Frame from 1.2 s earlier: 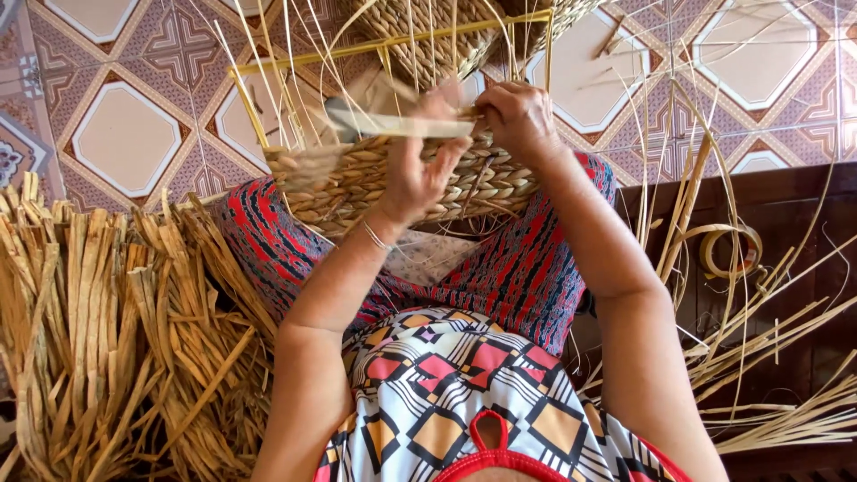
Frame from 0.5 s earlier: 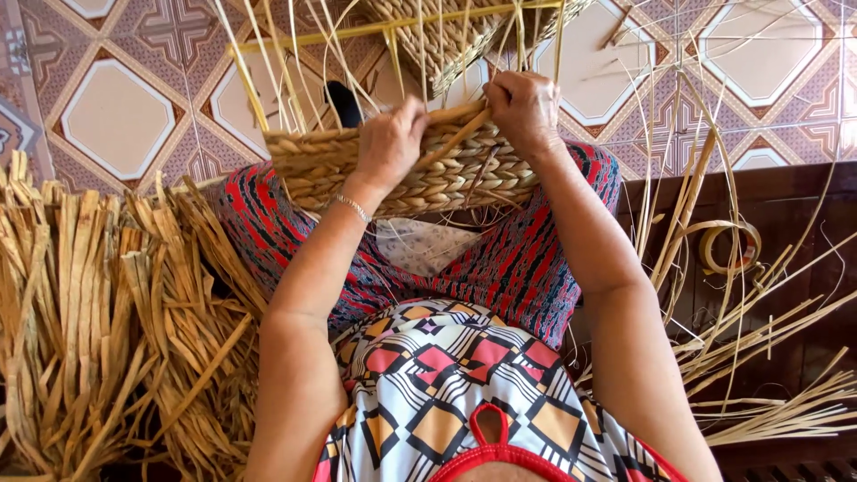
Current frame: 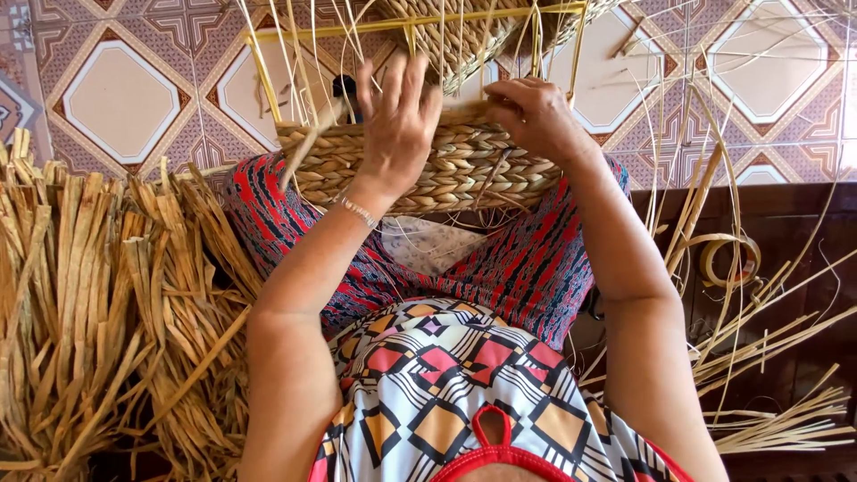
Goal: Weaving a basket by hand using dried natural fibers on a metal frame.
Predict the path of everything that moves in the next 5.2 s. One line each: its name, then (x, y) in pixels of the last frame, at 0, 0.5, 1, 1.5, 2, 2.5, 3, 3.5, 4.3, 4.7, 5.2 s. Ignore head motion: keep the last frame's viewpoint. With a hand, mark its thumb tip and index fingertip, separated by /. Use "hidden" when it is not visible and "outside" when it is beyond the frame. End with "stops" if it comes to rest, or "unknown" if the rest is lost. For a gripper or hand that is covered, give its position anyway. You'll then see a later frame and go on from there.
short dried fiber strand: (449, 112) (476, 41) (388, 72) (449, 145) (411, 110) (456, 46) (371, 168) (443, 131) (425, 145) (428, 147) (420, 145)
left hand: (439, 98)/(437, 92) (492, 79)/(490, 69) (476, 120)/(468, 109) (427, 124)/(420, 120) (389, 86)/(387, 98) (465, 74)/(470, 58) (465, 119)/(477, 108) (409, 112)/(407, 112) (206, 183)/(198, 173) (210, 176)/(214, 178) (219, 202)/(217, 205)
right hand: (490, 110)/(487, 94) (509, 92)/(510, 88) (493, 93)/(492, 104) (487, 84)/(493, 92) (474, 108)/(472, 100) (496, 95)/(493, 93) (473, 96)/(474, 99) (485, 97)/(486, 96) (498, 94)/(505, 94) (500, 97)/(506, 94) (493, 95)/(499, 95)

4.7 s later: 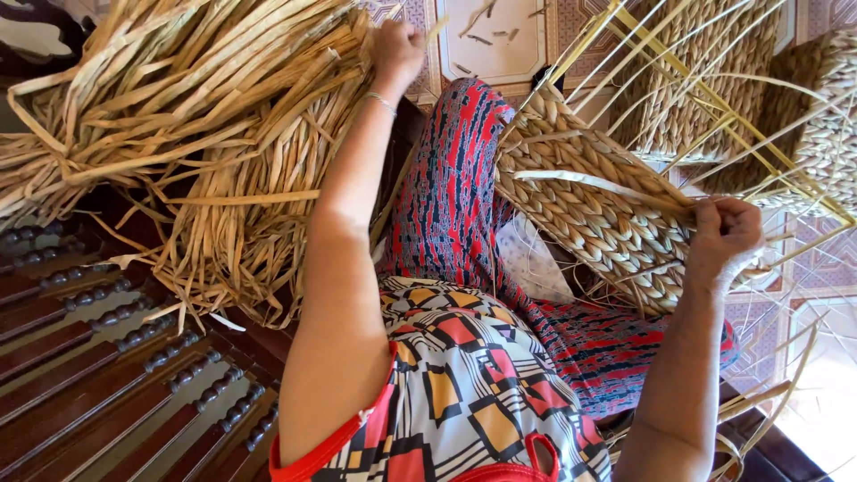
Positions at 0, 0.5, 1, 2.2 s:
partly woven basket on metal frame: (623, 187) (620, 183) (625, 183) (663, 207)
long dried fiber stalk: hidden (372, 160) (391, 161) (498, 187)
left hand: (417, 39)/(417, 43) (395, 64)/(389, 65) (422, 59)/(417, 62) (667, 102)/(667, 72)
right hand: (706, 204)/(715, 206) (704, 197)/(710, 202) (710, 196)/(718, 200) (676, 130)/(687, 124)

